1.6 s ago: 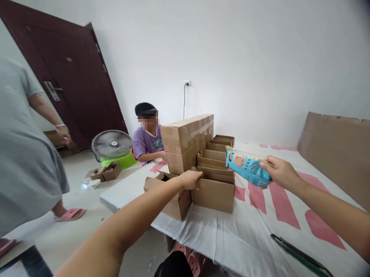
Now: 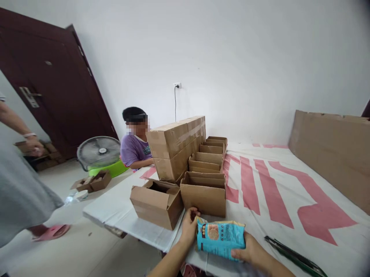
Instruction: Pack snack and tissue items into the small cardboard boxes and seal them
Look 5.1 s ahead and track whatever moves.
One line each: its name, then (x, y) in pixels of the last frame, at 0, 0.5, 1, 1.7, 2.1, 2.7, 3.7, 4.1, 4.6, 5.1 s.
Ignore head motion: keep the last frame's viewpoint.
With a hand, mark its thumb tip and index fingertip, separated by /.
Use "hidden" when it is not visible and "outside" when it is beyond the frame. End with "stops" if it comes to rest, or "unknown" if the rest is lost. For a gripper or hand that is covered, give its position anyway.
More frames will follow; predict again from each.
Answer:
small cardboard box: (203, 195) (204, 191) (207, 189) (210, 180) (210, 174) (203, 172) stops
blue snack bag: (221, 239) (218, 233) (218, 233) (218, 233) (218, 233) (220, 235) (199, 192) (203, 193) stops
small cardboard box: (157, 203) (157, 203) (157, 203) (157, 203) (157, 203) (157, 203) (157, 203) (164, 206) (166, 214) (219, 234)
left hand: (199, 210)/(197, 212) (200, 210)/(197, 208) (202, 202)/(201, 208) (206, 191)/(204, 194) (207, 187)/(205, 187) (220, 245)/(229, 218) (226, 199)/(229, 193) (186, 174)/(184, 177) (162, 192)/(158, 192) (200, 207)/(200, 200)
right hand: (235, 248)/(226, 229) (226, 212)/(227, 192) (229, 203)/(227, 194) (230, 201)/(228, 195) (230, 201)/(228, 196) (234, 198)/(230, 196) (233, 198)/(230, 197) (232, 199)/(230, 199) stops

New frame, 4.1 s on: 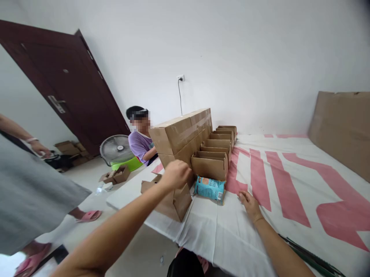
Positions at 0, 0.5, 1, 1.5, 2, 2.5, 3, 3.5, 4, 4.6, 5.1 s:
small cardboard box: (171, 200) (174, 207) (225, 229) (235, 235) (235, 243) (235, 239) (237, 235) (238, 234) (238, 236) stops
green utility knife: (312, 258) (312, 258) (312, 258) (300, 256) (211, 207) (226, 207) (271, 220) (299, 254) (310, 260) stops
left hand: (189, 170)/(188, 173) (168, 187)/(165, 187) (204, 203)/(206, 195) (207, 210)/(213, 200) (206, 211)/(214, 200) (207, 212)/(215, 201) (207, 211)/(214, 200) (207, 203)/(214, 199) (209, 212)/(213, 194) (218, 207)/(216, 203) (216, 211)/(216, 203)
right hand: (240, 194)/(238, 193) (237, 194)/(237, 195) (239, 193)/(239, 196) (313, 261)/(299, 246) (235, 203)/(221, 198) (239, 207)/(230, 206) (294, 215)/(269, 217) (313, 262)/(291, 245) (258, 223)/(253, 207) (235, 211)/(232, 212) (236, 216)/(226, 213)

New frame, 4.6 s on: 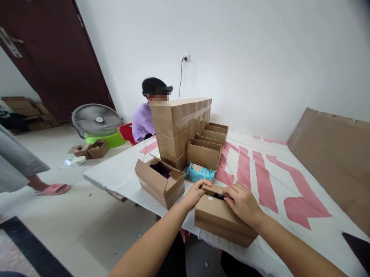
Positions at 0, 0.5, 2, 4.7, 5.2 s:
small cardboard box: (225, 218) (226, 217) (224, 209) (228, 213) (231, 214)
right hand: (226, 195)/(224, 195) (227, 198)/(219, 195) (303, 275)/outside unknown

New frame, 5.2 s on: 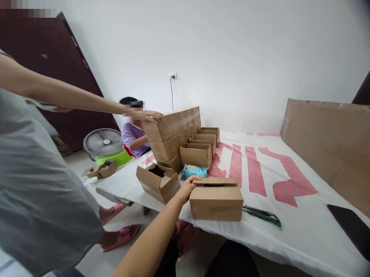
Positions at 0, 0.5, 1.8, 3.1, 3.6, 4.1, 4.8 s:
small cardboard box: (216, 199) (217, 200) (219, 204) (222, 199) (219, 197) (219, 196) (208, 189)
red snack bag: hidden hidden (215, 197) (215, 197) (215, 197) (213, 195) (207, 143)
left hand: (202, 183)/(198, 180) (201, 178)/(196, 179) (199, 218)/(202, 209) (201, 214)/(204, 206) (200, 209)/(202, 206) (199, 210)/(203, 204) (201, 146)/(195, 136)

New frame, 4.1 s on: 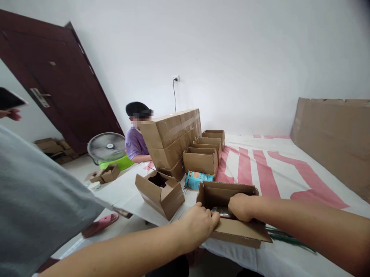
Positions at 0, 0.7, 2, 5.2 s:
small cardboard box: (231, 213) (217, 204) (218, 202) (203, 159)
red snack bag: (224, 213) (216, 149) (254, 226) (236, 227)
left hand: (206, 230)/(211, 222) (207, 152)/(200, 139) (214, 241)/(218, 223) (227, 226)/(239, 208)
right hand: (232, 219)/(233, 218) (228, 147)/(228, 147) (264, 242)/(250, 231) unknown

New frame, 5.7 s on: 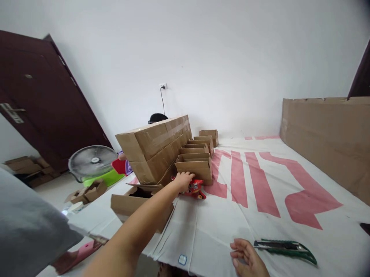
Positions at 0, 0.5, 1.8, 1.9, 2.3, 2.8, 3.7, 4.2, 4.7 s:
red snack bag: (192, 188) (185, 183) stops
small cardboard box: (139, 206) (139, 206) (177, 226) (179, 227) (213, 234) (210, 243) (227, 258) (228, 251) (228, 245)
green utility knife: (286, 249) (286, 249) (286, 249) (286, 249) (286, 249) (272, 246) (214, 205) (278, 210) hidden
left hand: (198, 182)/(196, 178) (211, 189)/(213, 183) unknown
right hand: (232, 258)/(235, 244) (236, 254)/(237, 248) (236, 263)/(234, 259) (235, 264)/(233, 260) (247, 254)/(244, 247) (282, 257)/(272, 242) (218, 207)/(211, 205) (279, 216)/(260, 216) unknown

